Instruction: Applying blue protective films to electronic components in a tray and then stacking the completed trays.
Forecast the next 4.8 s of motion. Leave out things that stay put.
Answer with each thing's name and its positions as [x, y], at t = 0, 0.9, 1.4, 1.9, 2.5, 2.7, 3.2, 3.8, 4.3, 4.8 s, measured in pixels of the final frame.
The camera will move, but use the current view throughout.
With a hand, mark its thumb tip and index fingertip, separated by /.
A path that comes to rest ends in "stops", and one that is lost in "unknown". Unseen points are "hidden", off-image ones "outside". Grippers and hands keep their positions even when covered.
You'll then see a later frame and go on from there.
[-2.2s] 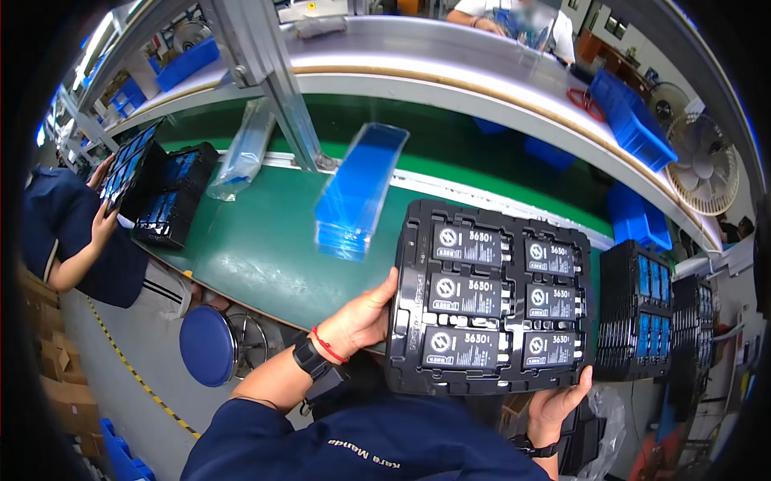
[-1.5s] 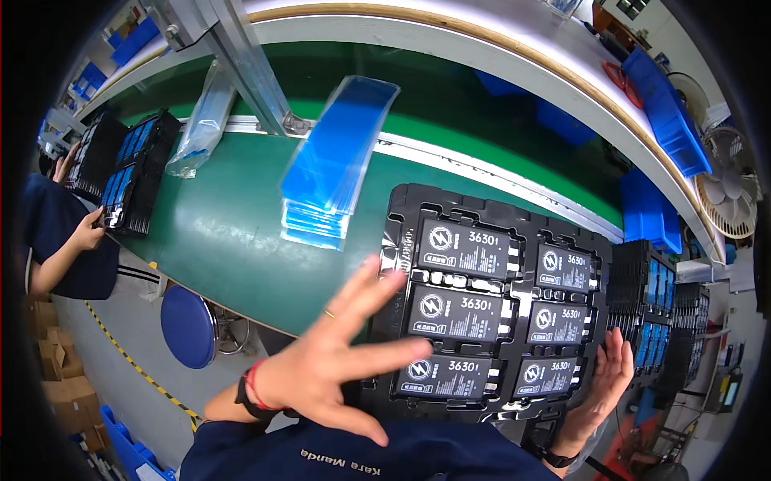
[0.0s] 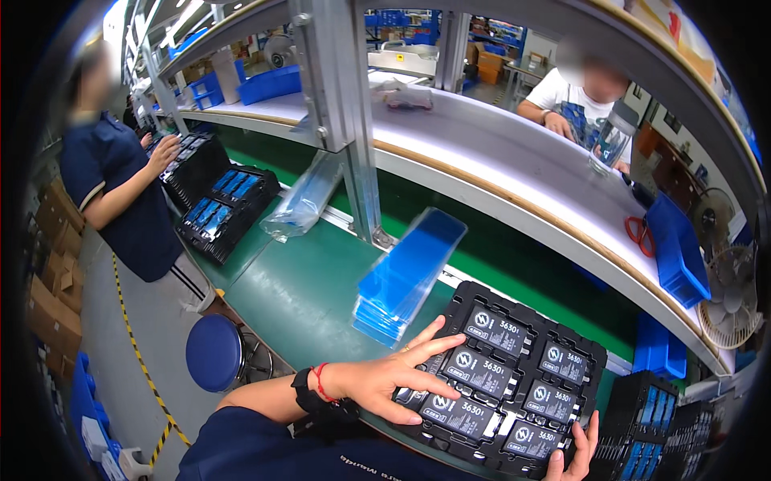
clear film backing sheet: [410, 272] [410, 272] [410, 272] [410, 272] [410, 272] [410, 272] [412, 270] [410, 278] [521, 339] [502, 316]
left hand: [418, 424]/[452, 401] [421, 425]/[456, 393] [413, 423]/[451, 394] [373, 284]/[356, 249] [374, 282]/[356, 264] [378, 284]/[361, 259] [381, 284]/[362, 257] [383, 253]/[386, 229] [478, 334]/[503, 312] [483, 329]/[508, 309]
right hand: [560, 450]/[580, 426] [559, 451]/[571, 433] [562, 451]/[574, 432] [558, 456]/[572, 438] [554, 459]/[570, 437] [553, 460]/[570, 439] [557, 458]/[569, 437] [557, 455]/[574, 434] [539, 466]/[579, 412] [535, 351]/[549, 332]

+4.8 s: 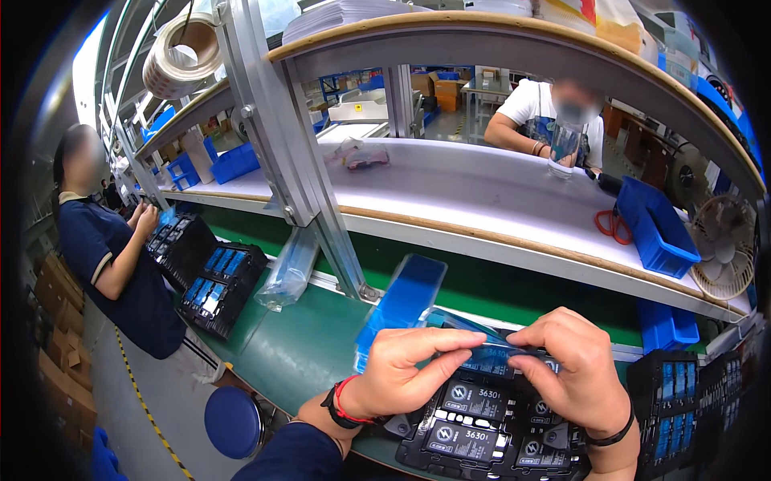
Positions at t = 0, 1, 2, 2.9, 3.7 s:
clear film backing sheet: [470, 340] [466, 333] [457, 314] [470, 314] [477, 315]
blue protective film: hidden [478, 334] [562, 366] stops
left hand: [462, 355]/[479, 332] [460, 343]/[463, 339] [425, 310]/[432, 286] stops
right hand: [516, 364]/[523, 344] [515, 346]/[522, 338] [583, 353]/[592, 358] [582, 357]/[593, 362] [582, 359]/[591, 364]

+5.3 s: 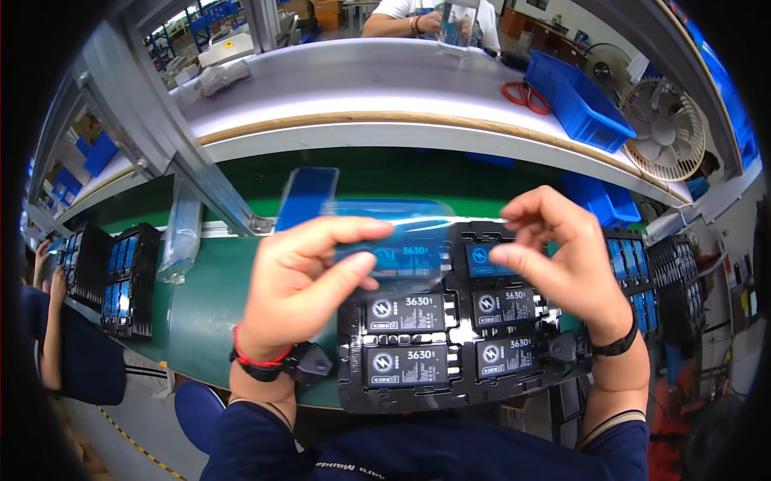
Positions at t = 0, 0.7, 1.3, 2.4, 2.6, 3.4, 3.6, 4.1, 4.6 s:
clear film backing sheet: [392, 240] [389, 269] [375, 232] [380, 236] [383, 238] [419, 283] [390, 263] [377, 242] [376, 248]
blue protective film: hidden [465, 290] [512, 302] [506, 305] [505, 305] [493, 309] stops
blue protective film: hidden hidden hidden hidden hidden [445, 279] [467, 310] [515, 357] [513, 356]
left hand: [366, 262]/[383, 225] [418, 309]/[403, 275] [337, 222]/[342, 194] [348, 227]/[353, 199] [351, 231]/[360, 204] [411, 286]/[412, 277] [413, 309]/[400, 279] [345, 236]/[350, 198] [341, 233]/[350, 195]
right hand: [498, 257]/[514, 214] [524, 287]/[531, 280] [535, 287]/[545, 293] [527, 294]/[534, 297] [527, 295]/[536, 283] [494, 288]/[500, 273] [521, 301]/[527, 291] [543, 337]/[553, 344] [541, 338]/[553, 345]

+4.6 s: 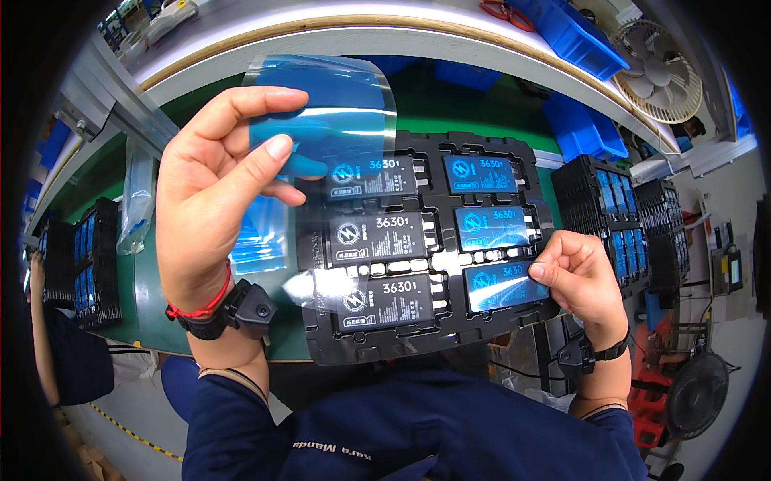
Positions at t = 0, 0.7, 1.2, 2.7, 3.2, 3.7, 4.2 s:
clear film backing sheet: [331, 156] [335, 148] [346, 184] [202, 135] [208, 133] [232, 128] [331, 185]
blue protective film: [505, 286] [499, 285] [487, 290] stops
blue protective film: hidden hidden [340, 145] [355, 174] stops
left hand: [286, 140]/[298, 98] [292, 138]/[303, 97] [336, 183]/[339, 82] [179, 120]/[187, 88] [183, 120]/[192, 89] [209, 126]/[223, 91] [322, 148]/[332, 94]
right hand: [532, 267]/[546, 275] [525, 274]/[539, 269] [417, 185]/[421, 127] [401, 152]/[416, 156] [402, 157]/[411, 163] [408, 140]/[429, 110] [403, 151]/[403, 126]

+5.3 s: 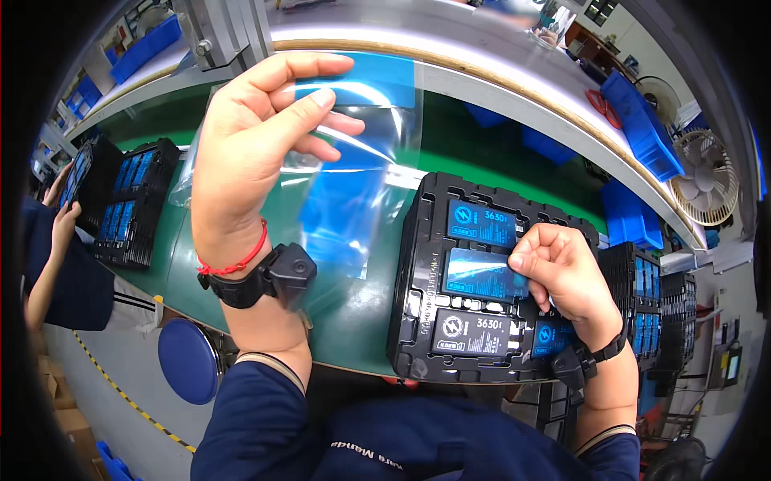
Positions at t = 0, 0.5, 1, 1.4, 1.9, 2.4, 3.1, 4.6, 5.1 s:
clear film backing sheet: [359, 150] [366, 156] [374, 159] [377, 162] [397, 168] [477, 243] [439, 201] [326, 286] [331, 282]
blue protective film: [367, 79] [373, 86] [381, 89] [386, 93] [407, 104] [488, 208] [578, 151] [480, 333] [478, 332]
left hand: [328, 92]/[343, 67] [353, 97]/[362, 69] [357, 101]/[372, 72] [359, 105]/[376, 77] [383, 116]/[397, 88] [487, 229]/[520, 162] [426, 169]/[471, 162] [439, 113]/[451, 119] [445, 116]/[454, 124]
right hand: [512, 259]/[520, 266] [510, 261]/[518, 267] [512, 262]/[517, 268] [509, 266]/[514, 270] [519, 265]/[540, 240] [504, 233]/[516, 211] [596, 171]/[602, 175] [510, 324]/[520, 334] [506, 323]/[517, 335]

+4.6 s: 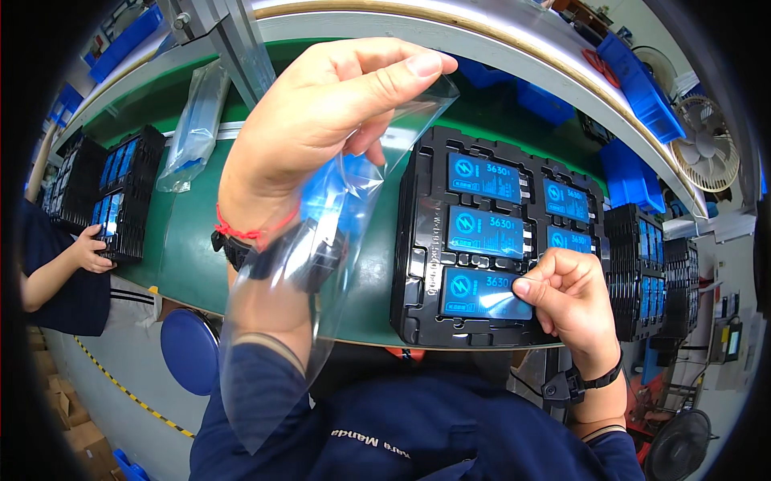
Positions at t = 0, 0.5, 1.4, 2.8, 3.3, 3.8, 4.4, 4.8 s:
black tray of six batteries: [523, 238] [523, 238] [523, 238] [523, 238] [525, 241] [510, 229] [532, 222] [565, 239]
clear film backing sheet: [319, 247] [324, 242] [522, 286] hidden hidden hidden hidden hidden
blue protective film: [566, 201] [566, 201] [566, 201] [566, 201] [569, 201] [553, 195] [576, 187] [614, 217]
blue protective film: [569, 242] [569, 242] [569, 242] [569, 242] [570, 247] [554, 237] [578, 231] [608, 260]
blue protective film: [559, 298] [559, 298] [559, 298] [559, 298] [566, 297] [553, 281] [576, 278] [596, 306]
blue protective film: [483, 178] [483, 178] [483, 178] [483, 178] [486, 172] [480, 169] [505, 151] [548, 172]
blue protective film: [484, 232] [484, 232] [484, 232] [484, 232] [488, 229] [480, 220] [507, 206] [539, 226]
blue protective film: [487, 295] [484, 293] [484, 297] [484, 297] [488, 294] [479, 275] [503, 270] [526, 285]
left hand: [431, 51]/[444, 66] [438, 55]/[448, 71] [540, 243]/[562, 212] [382, 247]/[376, 215] [407, 262]/[401, 209] [462, 311]/[449, 202] [479, 324]/[473, 191] [500, 343]/[502, 207]
right hand: [518, 283]/[530, 294] [514, 282]/[526, 294] [536, 296]/[549, 263] [517, 345]/[514, 343] [602, 294]/[598, 275] [599, 280]/[595, 261] [624, 275]/[614, 261] [643, 290]/[630, 273]

